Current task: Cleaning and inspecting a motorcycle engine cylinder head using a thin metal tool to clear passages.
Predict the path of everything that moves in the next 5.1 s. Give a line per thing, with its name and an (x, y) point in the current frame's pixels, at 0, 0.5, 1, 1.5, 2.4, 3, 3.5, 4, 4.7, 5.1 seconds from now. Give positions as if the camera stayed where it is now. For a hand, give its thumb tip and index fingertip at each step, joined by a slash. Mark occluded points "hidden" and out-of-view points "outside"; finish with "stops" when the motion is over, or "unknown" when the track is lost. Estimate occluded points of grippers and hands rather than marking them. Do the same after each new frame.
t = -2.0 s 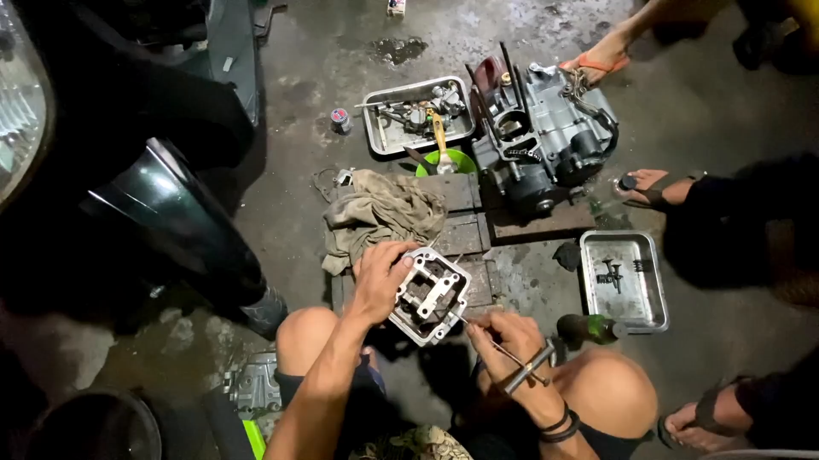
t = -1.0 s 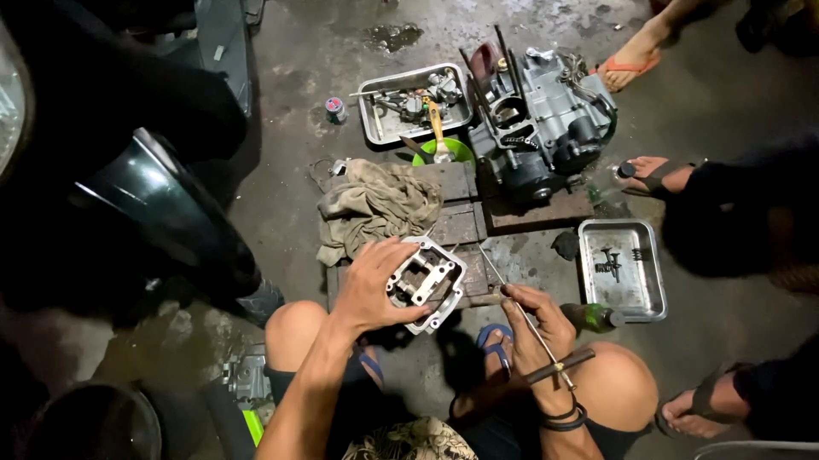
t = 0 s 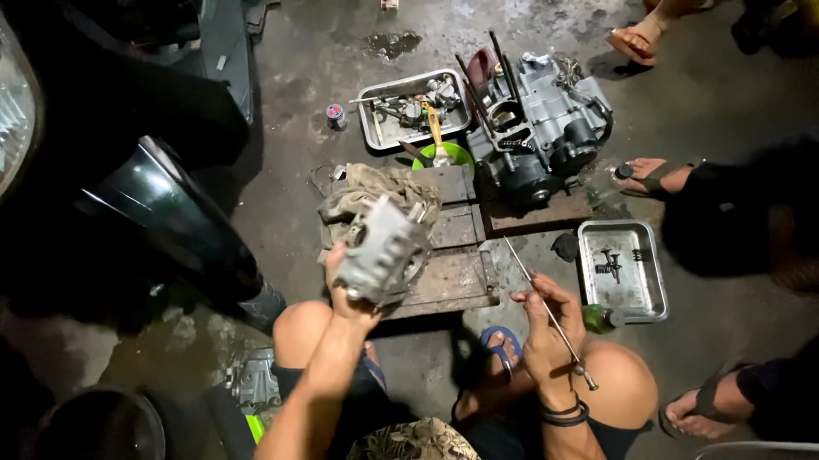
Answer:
silver motorcycle cylinder head: (383, 253) (467, 303) (458, 298) (443, 288) (434, 285) (429, 290) stops
thin metal T-handle tool: (553, 317) (546, 305) (508, 298) (481, 295) (542, 301) (546, 309) (552, 314) (545, 316) (548, 315) (527, 287)
left hand: (373, 258)/(386, 224) (389, 363)/(411, 339) (414, 386)/(445, 386) (413, 321)/(407, 314) (422, 303)/(429, 305) (411, 328)/(415, 310) (366, 291)/(366, 281) (419, 318)/(389, 262) (391, 346)/(361, 281) (423, 345)/(377, 263)
right hand: (532, 300)/(537, 289) (531, 289)/(536, 278) (470, 284)/(482, 261) (462, 282)/(473, 266) (527, 280)/(531, 279) (532, 290)/(537, 284) (558, 294)/(540, 281) (553, 299)/(527, 299) (524, 303)/(505, 283) (488, 274)/(486, 254)

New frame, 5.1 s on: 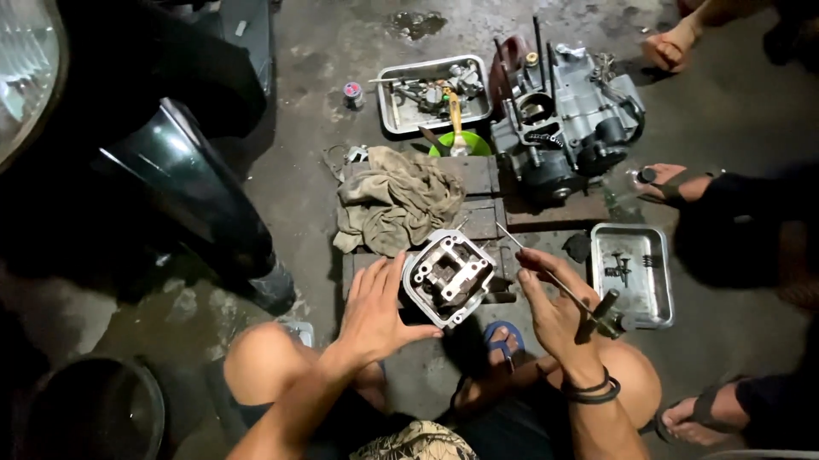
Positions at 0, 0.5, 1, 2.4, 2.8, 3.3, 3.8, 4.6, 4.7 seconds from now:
silver motorcycle cylinder head: (449, 277) (454, 280) (455, 282) (465, 267) (460, 265) (430, 270) (432, 271) (442, 273) (442, 273)
thin metal T-handle tool: (563, 285) (531, 258) (558, 267) (568, 269) (570, 272) (548, 274) (569, 290) (552, 307) (551, 302)
left hand: (442, 334)/(401, 247) (457, 337)/(414, 254) (455, 324)/(433, 276) (433, 293)/(449, 282) (447, 334)/(426, 258) (421, 303)/(398, 252) (430, 304)/(408, 254) (451, 308)/(430, 255) (450, 307)/(430, 254)
right hand: (522, 268)/(522, 247) (512, 242)/(497, 230) (547, 251)/(535, 237) (568, 265)/(550, 242) (577, 273)/(553, 245) (549, 274)/(524, 249) (555, 271)/(542, 256) (514, 283)/(498, 286) (523, 279)/(506, 287)

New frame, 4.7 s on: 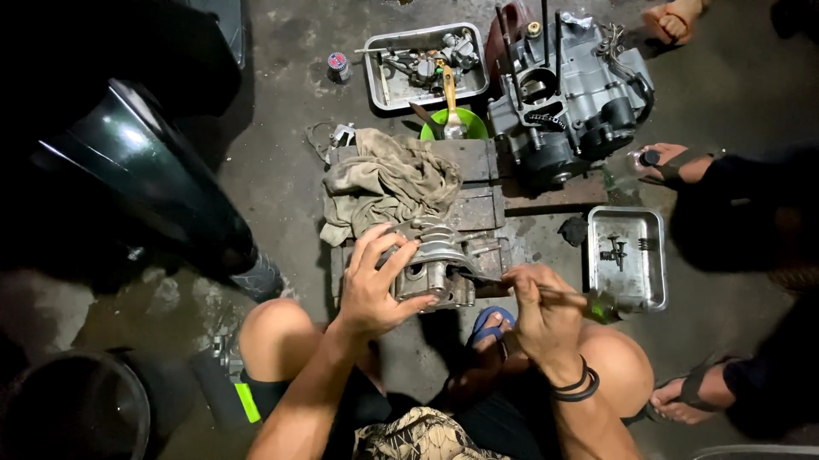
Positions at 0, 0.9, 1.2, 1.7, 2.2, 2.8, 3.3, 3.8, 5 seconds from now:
silver motorcycle cylinder head: (433, 266) (435, 263) (436, 263) (428, 256) (424, 254) (431, 232) (436, 240) (445, 249) (449, 250)
thin metal T-handle tool: (550, 295) (544, 297) (545, 292) (553, 287) (548, 288) (532, 282) (543, 281) (539, 305) (540, 302)
left hand: (441, 300)/(420, 243) (446, 299)/(426, 243) (444, 295)/(427, 242) (433, 285)/(413, 235) (426, 281)/(406, 230) (458, 235)/(431, 204) (442, 234)/(435, 212) (449, 238)/(449, 221) (449, 233)/(448, 221)
right hand: (520, 271)/(502, 279) (501, 276)/(495, 287) (503, 276)/(502, 285) (514, 274)/(503, 277) (504, 274)/(496, 276) (495, 258)/(482, 253) (508, 262)/(500, 271) (492, 280)/(491, 278) (494, 280)/(484, 277)

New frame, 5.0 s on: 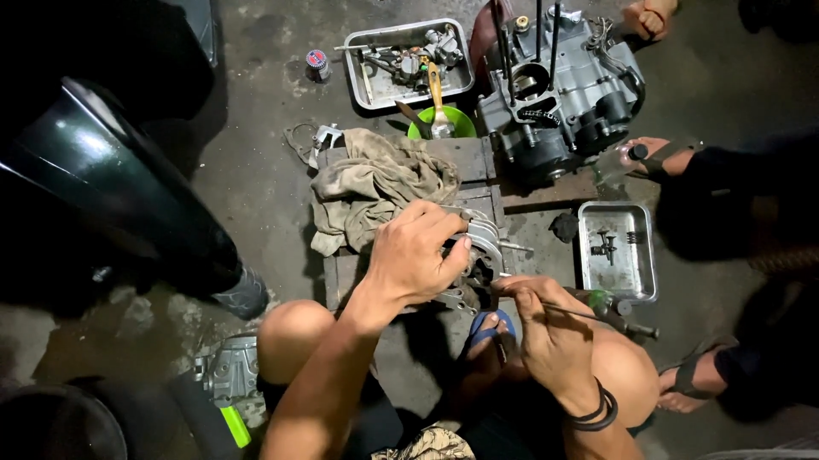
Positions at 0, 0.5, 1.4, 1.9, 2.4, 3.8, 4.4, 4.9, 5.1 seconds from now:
silver motorcycle cylinder head: (463, 259) (464, 258) (463, 257) (462, 252) (464, 252) (464, 249) (464, 249) (441, 267) (423, 287)
thin metal T-handle tool: (569, 313) (567, 313) (565, 335) (564, 332) (565, 331) (501, 306) (487, 272) (451, 313) (423, 320)
left hand: (462, 239)/(461, 226) (463, 239)/(461, 226) (465, 237)/(460, 223) (461, 229)/(455, 222) (463, 227)/(454, 219) (465, 231)/(451, 224) (463, 232)/(451, 222) (427, 268)/(429, 246) (413, 314)/(406, 270)
right hand: (516, 290)/(503, 287) (518, 292)/(505, 291) (509, 307)/(501, 307) (519, 303)/(515, 298) (517, 295)/(511, 292) (485, 304)/(500, 273) (493, 293)/(515, 255) (454, 338)/(470, 305) (420, 372)/(432, 341)

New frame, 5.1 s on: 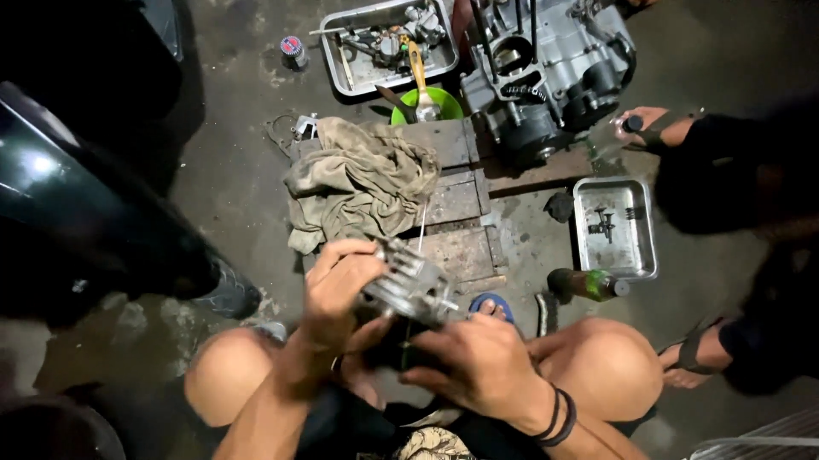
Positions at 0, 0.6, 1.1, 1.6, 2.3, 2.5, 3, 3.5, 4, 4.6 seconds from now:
silver motorcycle cylinder head: (407, 286) (394, 296) (392, 284) (385, 250) (402, 224) stops
thin metal T-handle tool: (411, 319) (392, 331) (384, 334) (356, 415) (562, 383) (560, 386) (542, 370) (539, 372) (540, 373) (546, 359)
left hand: (397, 316)/(390, 269) (371, 329)/(371, 286) (364, 306)/(368, 263) (343, 241)/(355, 220) (365, 215)/(365, 208) (363, 215)/(363, 205) (380, 256)/(364, 199) (391, 254)/(363, 201) (390, 252)/(361, 198) (382, 261)/(363, 198)
right hand: (408, 374)/(420, 342) (400, 373)/(398, 348) (397, 403)/(384, 387) outside (634, 347)/(616, 321) (633, 350)/(614, 324) (546, 318)/(571, 295) (545, 327)/(568, 307) (545, 324)/(567, 301) (563, 312)/(586, 296)

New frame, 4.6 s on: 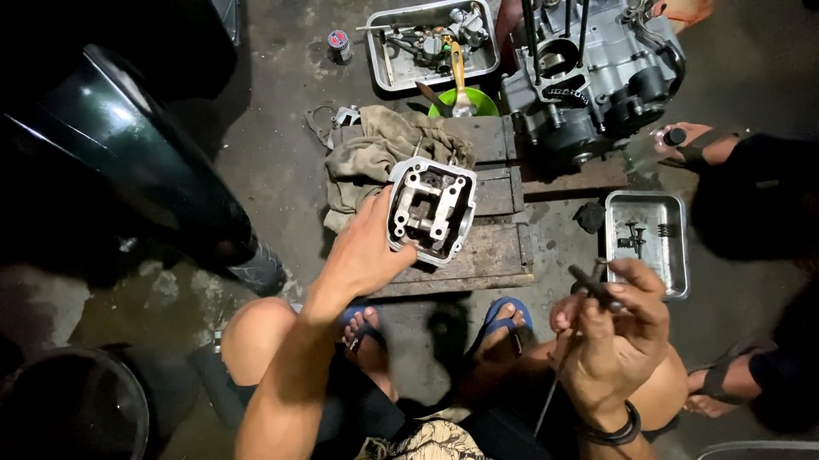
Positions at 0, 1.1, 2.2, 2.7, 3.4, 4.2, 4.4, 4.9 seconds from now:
silver motorcycle cylinder head: (429, 211) (442, 200) stops
thin metal T-handle tool: (567, 348) (601, 299) (576, 309) (536, 298) (517, 294) (527, 293) (529, 290) (537, 287)
left hand: (410, 246)/(397, 185) (459, 253)/(411, 192) (464, 250)/(412, 187) (466, 249)/(414, 186) (469, 259)/(414, 193) (467, 251)/(416, 188) (467, 252)/(416, 192) (464, 257)/(417, 193)
right hand: (588, 303)/(612, 289) (596, 305)/(636, 297) (547, 284)/(533, 281) (497, 273)/(492, 265) (479, 264)/(470, 261) (487, 267)/(485, 261) (489, 267)/(484, 261) (494, 265)/(491, 255)

